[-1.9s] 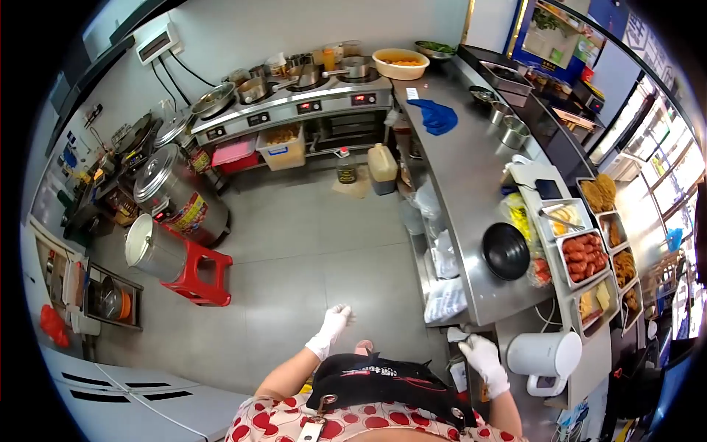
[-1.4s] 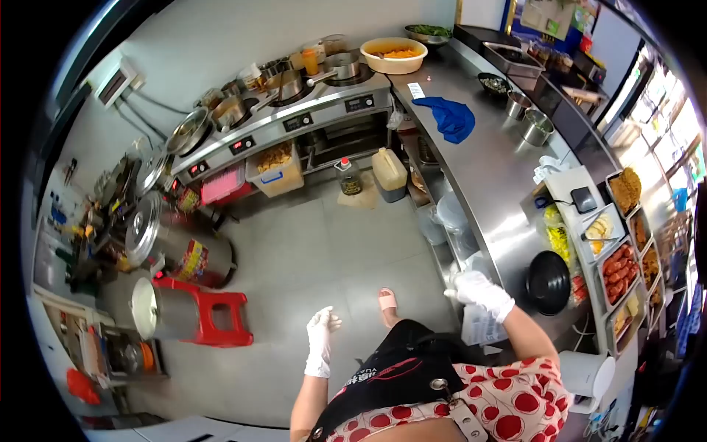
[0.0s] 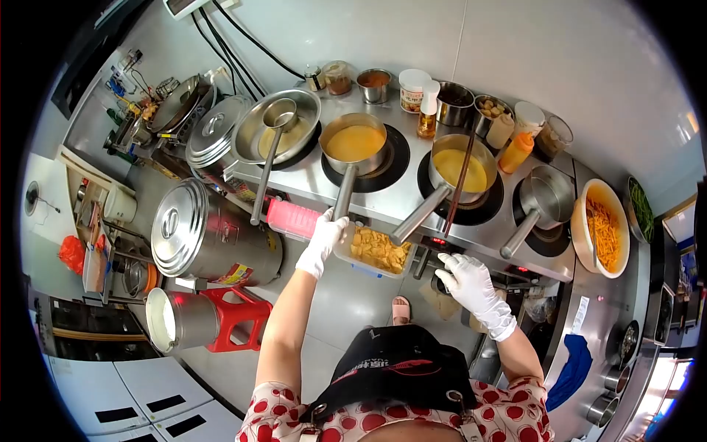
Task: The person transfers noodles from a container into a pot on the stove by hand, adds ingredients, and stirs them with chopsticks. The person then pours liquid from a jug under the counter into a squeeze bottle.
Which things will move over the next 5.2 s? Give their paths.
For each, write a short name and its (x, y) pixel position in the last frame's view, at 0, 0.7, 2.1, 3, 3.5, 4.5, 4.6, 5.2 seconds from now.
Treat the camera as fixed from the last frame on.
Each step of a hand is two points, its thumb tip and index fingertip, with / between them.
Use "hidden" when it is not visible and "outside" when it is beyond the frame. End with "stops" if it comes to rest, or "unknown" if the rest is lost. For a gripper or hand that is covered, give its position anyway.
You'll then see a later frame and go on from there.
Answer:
left hand: (347, 220)/(342, 209) (323, 215)/(320, 204) (276, 237)/(290, 245) (276, 331)/(282, 333) (281, 333)/(286, 336) (255, 338)/(258, 341) (228, 338)/(230, 342) (165, 313)/(159, 309)
right hand: (440, 273)/(444, 257) (401, 170)/(410, 150) (518, 381)/(522, 382) (348, 218)/(353, 221) (343, 218)/(356, 220) (370, 301)/(374, 302) (362, 295)/(367, 296) (260, 294)/(265, 294)

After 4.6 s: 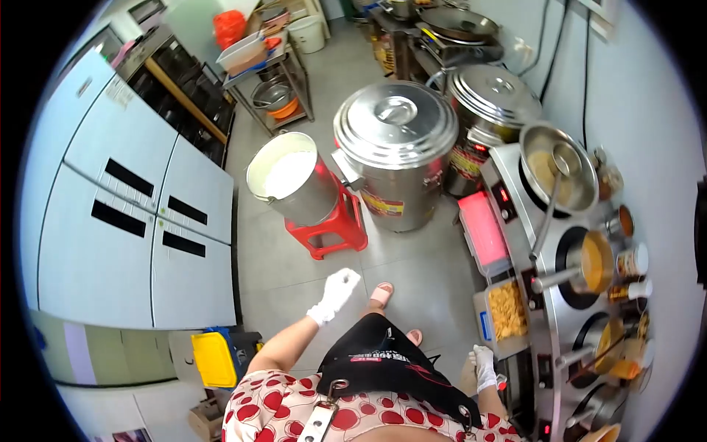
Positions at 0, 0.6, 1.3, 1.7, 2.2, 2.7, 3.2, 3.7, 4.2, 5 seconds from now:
bunch of white noodles: hidden hidden hidden (290, 175) (240, 110) (280, 169) (290, 166) (279, 167) (240, 117) (189, 80)
left hand: (356, 276)/(354, 280) (289, 165)/(287, 155) (307, 185)/(311, 170) (291, 174)/(290, 174) (239, 102)/(241, 105) (282, 162)/(282, 167) (292, 172)/(294, 172) (277, 166)/(277, 162) (236, 105)/(240, 108) (173, 35)/(180, 32)
right hand: (473, 344)/(472, 347) (414, 263)/(415, 265) (395, 239)/(398, 242) (398, 242)/(399, 246) (400, 242)/(401, 247) (404, 253)/(405, 258) (407, 260)/(407, 266) (404, 250)/(406, 253) (374, 213)/(382, 212) (320, 173)/(325, 166)

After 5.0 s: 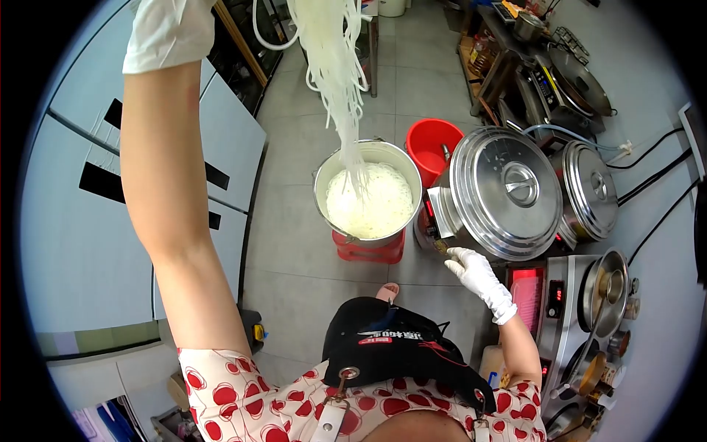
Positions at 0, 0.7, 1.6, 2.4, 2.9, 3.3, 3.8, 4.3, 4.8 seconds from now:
bunch of white noodles: (334, 61) (339, 61) (362, 150) (373, 50) (610, 164) (650, 389) (645, 414) (629, 394) (587, 374)
left hand: outside outside (378, 144)/(381, 124) (414, 13)/(414, 12) unknown
right hand: (448, 264)/(451, 251) (359, 175)/(358, 166) (360, 126)/(366, 127) (411, 188)/(433, 153) (545, 279)/(530, 278) unknown

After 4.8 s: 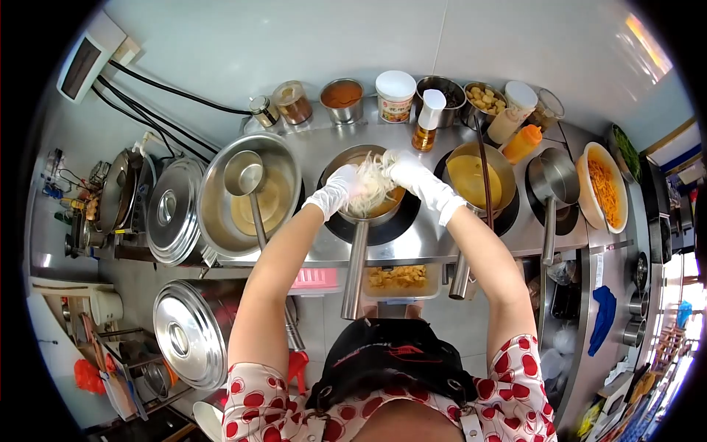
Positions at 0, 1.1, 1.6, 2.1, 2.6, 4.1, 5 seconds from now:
long brown chopsticks: (486, 177) (519, 200) (551, 123) (557, 129) (475, 172) (532, 98) (467, 150)
fried tofu puffs: hidden hidden hidden (489, 92) (358, 163) stops
clump of dark shredded fungus: hidden hidden hidden hidden hidden (452, 74) (360, 165)
left hand: (366, 191)/(359, 177) (348, 289)/(344, 285) (351, 279)/(349, 274) (349, 281)/(347, 276) (331, 283)/(327, 277) (374, 276)/(372, 271) (351, 296)/(347, 292)
right hand: (386, 169)/(382, 165) (515, 195)/(513, 182) (537, 112)/(534, 109) (552, 122)/(549, 117) (465, 167)/(460, 163) (522, 87)/(521, 85) (454, 150)/(447, 146)

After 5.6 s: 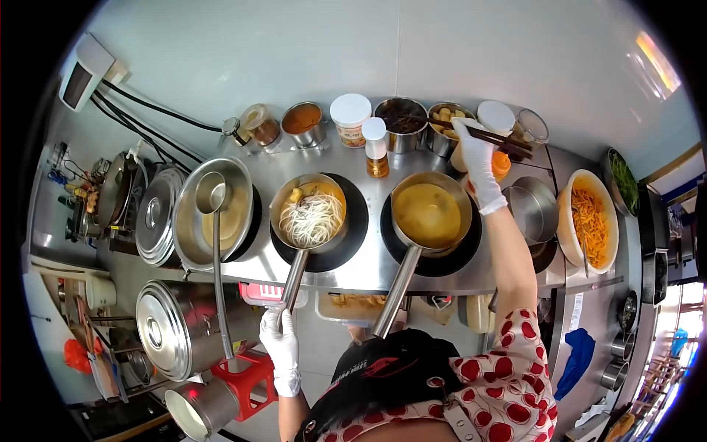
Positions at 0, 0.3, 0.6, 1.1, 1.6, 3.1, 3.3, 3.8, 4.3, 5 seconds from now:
long brown chopsticks: (477, 133) (468, 129) (484, 134) (501, 145) (483, 180) (356, 219) (356, 222) (351, 227) (353, 226) (349, 231)
oil bottle with white cap: (376, 148) (376, 148) (376, 148) (370, 138) (351, 136) stops
clump of dark shredded fungus: hidden hidden (408, 110) (413, 96) (367, 133) (296, 205) (303, 201) (303, 201) (303, 201) hidden
left hand: (283, 312)/(282, 308) (295, 290)/(293, 283) (364, 188)/(346, 167) (384, 145)/(365, 139) (332, 148)/(306, 142) (275, 315)/(266, 306) (271, 314)/(264, 307) (269, 311)/(262, 305) (269, 311)/(263, 305) (286, 316)/(276, 307)
right hand: (455, 123)/(455, 121) (441, 119)/(441, 117) (462, 120)/(461, 121) (488, 132)/(485, 127) (488, 180)/(485, 178) (339, 214)/(337, 210) (339, 217)/(339, 213) (331, 221)/(330, 216) (332, 219)/(331, 214) (327, 227)/(325, 222)

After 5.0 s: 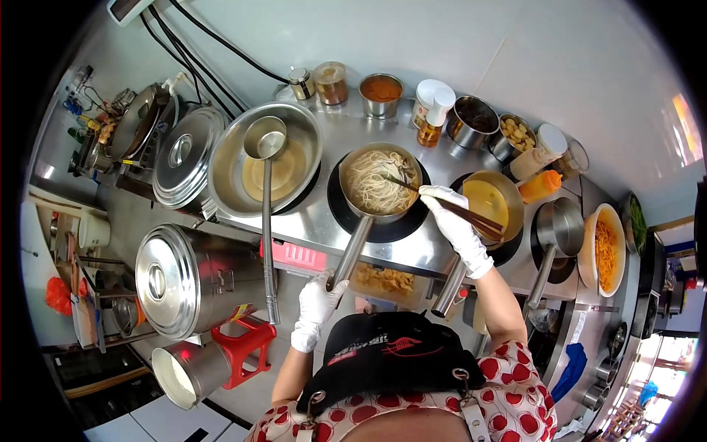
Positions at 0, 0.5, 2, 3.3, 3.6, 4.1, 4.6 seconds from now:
long brown chopsticks: (447, 206) (477, 263) (571, 289) (512, 300) (482, 323) (417, 328) (425, 312)
metal slotted spoon: hidden hidden (602, 254) (617, 252) (601, 230) (450, 191) (450, 189)
scoop of orange shredded vegetables: hidden hidden hidden (630, 248) (609, 228) (423, 187) (402, 210)
left hand: (345, 283)/(331, 272) (339, 264)/(338, 255) (577, 259)/(577, 263) (516, 272)/(513, 267) (473, 290)/(472, 281) (378, 290)/(390, 288) (394, 273)/(403, 274)
right hand: (426, 197)/(424, 192) (452, 254)/(452, 246) (608, 257)/(608, 254) (643, 270)/(638, 267) (637, 248)/(630, 244) (466, 198)/(459, 188) (482, 203)/(471, 196)

